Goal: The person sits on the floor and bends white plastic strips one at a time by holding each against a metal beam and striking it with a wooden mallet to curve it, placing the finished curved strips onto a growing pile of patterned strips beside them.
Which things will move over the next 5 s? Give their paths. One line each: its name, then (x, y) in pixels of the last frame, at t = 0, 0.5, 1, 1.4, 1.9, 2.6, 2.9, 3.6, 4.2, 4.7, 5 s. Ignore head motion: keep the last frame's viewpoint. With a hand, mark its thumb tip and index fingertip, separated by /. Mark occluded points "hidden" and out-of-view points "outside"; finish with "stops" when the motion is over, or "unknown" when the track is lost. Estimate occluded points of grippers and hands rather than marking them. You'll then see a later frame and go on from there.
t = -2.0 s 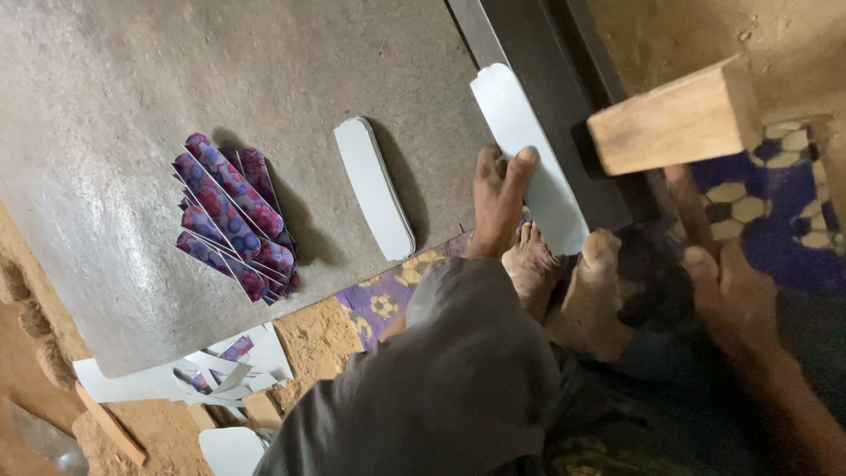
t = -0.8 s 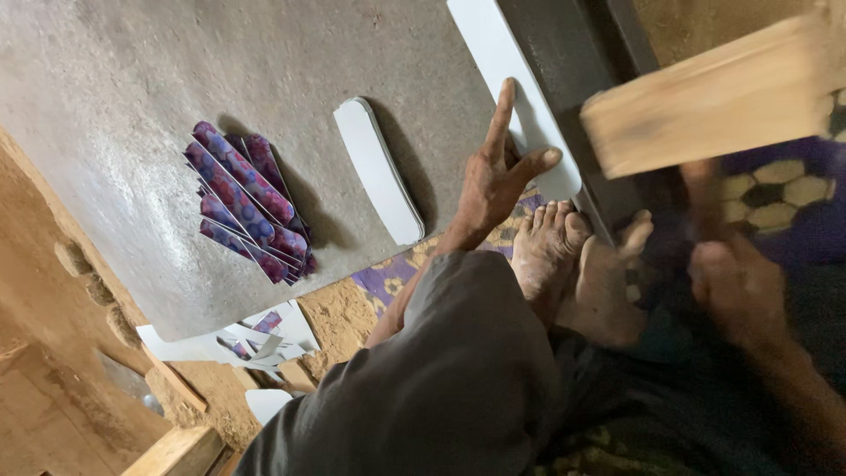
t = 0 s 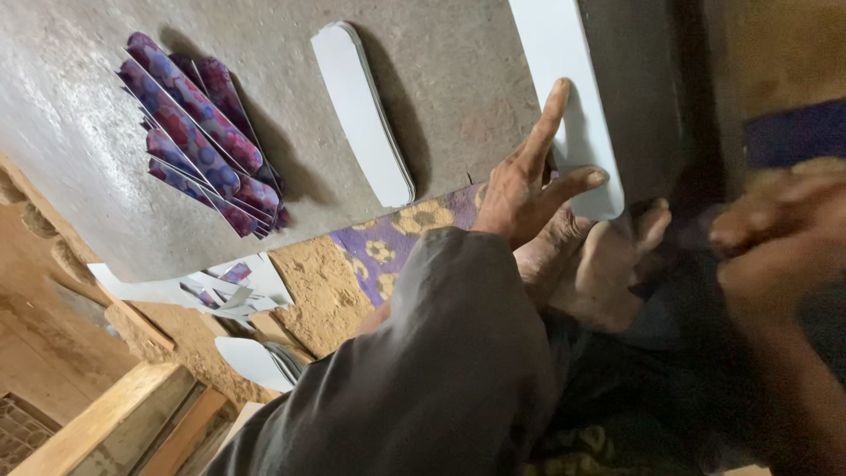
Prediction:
wooden mallet: (813, 198) (821, 209) outside (827, 199) (843, 183) outside outside outside outside outside outside
white strip with rounded corners: (566, 93) (576, 109) (572, 97) (562, 36) (563, 31) (577, 49) outside (523, 98) (515, 107) stops
left hand: (601, 183)/(556, 90) (609, 204)/(569, 110) (609, 198)/(572, 101) (565, 31)/(543, 4) (574, 60)/outside (605, 112)/(544, 26) (604, 91)/outside (545, 146)/(522, 47) (607, 140)/(592, 27) (606, 136)/(587, 29) (607, 132)/(590, 28)
right hand: (768, 184)/(730, 189) (838, 183)/(777, 199) (787, 151)/(752, 176) (807, 189)/(758, 212) (830, 193)/(783, 189) (716, 129)/(705, 168) (720, 129)/(747, 114) (645, 72)/(646, 80) (694, 149)/(739, 105) (742, 154)/(703, 189) (743, 167)/(715, 194)

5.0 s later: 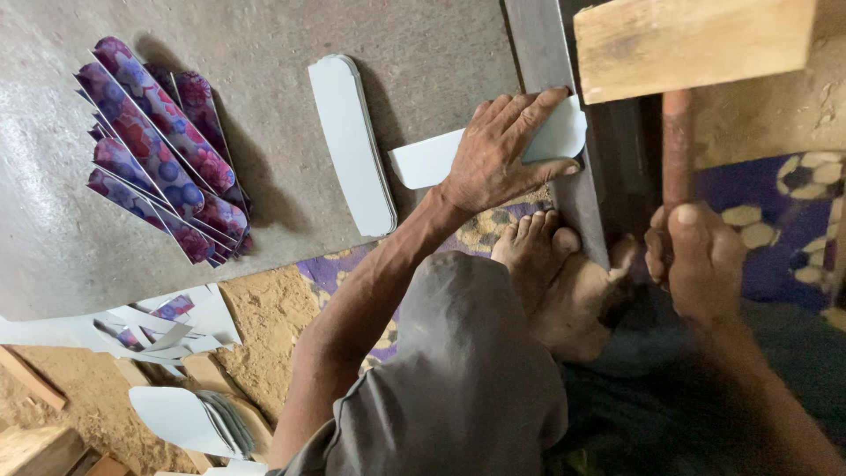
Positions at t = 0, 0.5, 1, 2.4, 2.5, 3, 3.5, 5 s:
wooden mallet: (690, 45) (782, 58) (817, 255) (675, 117) (675, 117) (674, 117) (811, 260) (683, 96)
white strip with rounded corners: (489, 147) (488, 147) (485, 147) (488, 163) (503, 176) (470, 115) (475, 117) (578, 132)
left hand: (572, 179)/(560, 89) (569, 179)/(557, 88) (562, 178)/(546, 86) (577, 189)/(587, 154) (571, 166)/(584, 139) (547, 84)/(552, 48) (547, 84)/(552, 50) (533, 90)/(529, 93)
right hand: (683, 213)/(659, 237) (772, 266)/(744, 264) (815, 254)/(747, 262) (615, 179)/(616, 169) (624, 184)/(637, 166) (645, 261)/(631, 259) (812, 246)/(760, 225) (614, 167)/(608, 149)

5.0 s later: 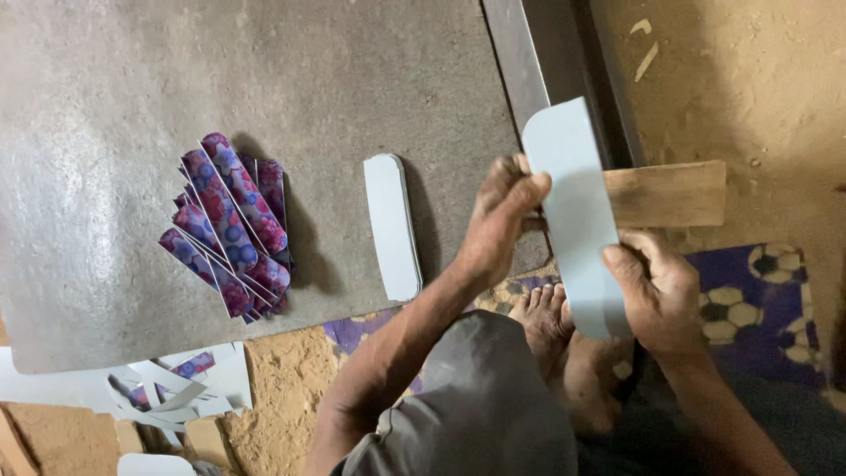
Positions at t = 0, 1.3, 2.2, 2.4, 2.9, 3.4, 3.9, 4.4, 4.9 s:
wooden mallet: (661, 194) (740, 160) (812, 135) (713, 181) (673, 189) (687, 199) (769, 84) (714, 87) outside
white strip with rounded corners: (579, 218) (524, 120) (531, 125) (529, 120) (546, 158) (562, 210) (574, 217) stops
left hand: (541, 184)/(538, 187) (547, 185)/(545, 166) (552, 188)/(550, 168) (552, 185)/(554, 168) (569, 239)/(559, 221) (561, 256)/(558, 253) (549, 145)/(546, 135) (549, 140)/(546, 130) (553, 138)/(551, 126)
right hand: (611, 247)/(605, 235) (732, 311)/(707, 317) (766, 291)/(708, 304) (753, 302)/(707, 328) (697, 305)/(718, 322) (702, 334)/(701, 354) (723, 222)/(681, 251) (716, 227)/(685, 255) (804, 239)/(753, 255)

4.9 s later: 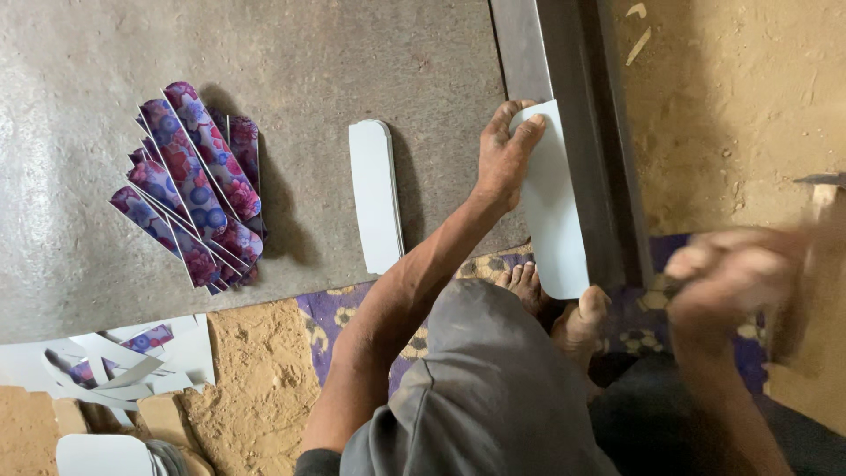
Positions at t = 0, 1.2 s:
wooden mallet: (813, 245) (651, 80)
right hand: (762, 226)/(715, 241) (652, 207)/(642, 236)

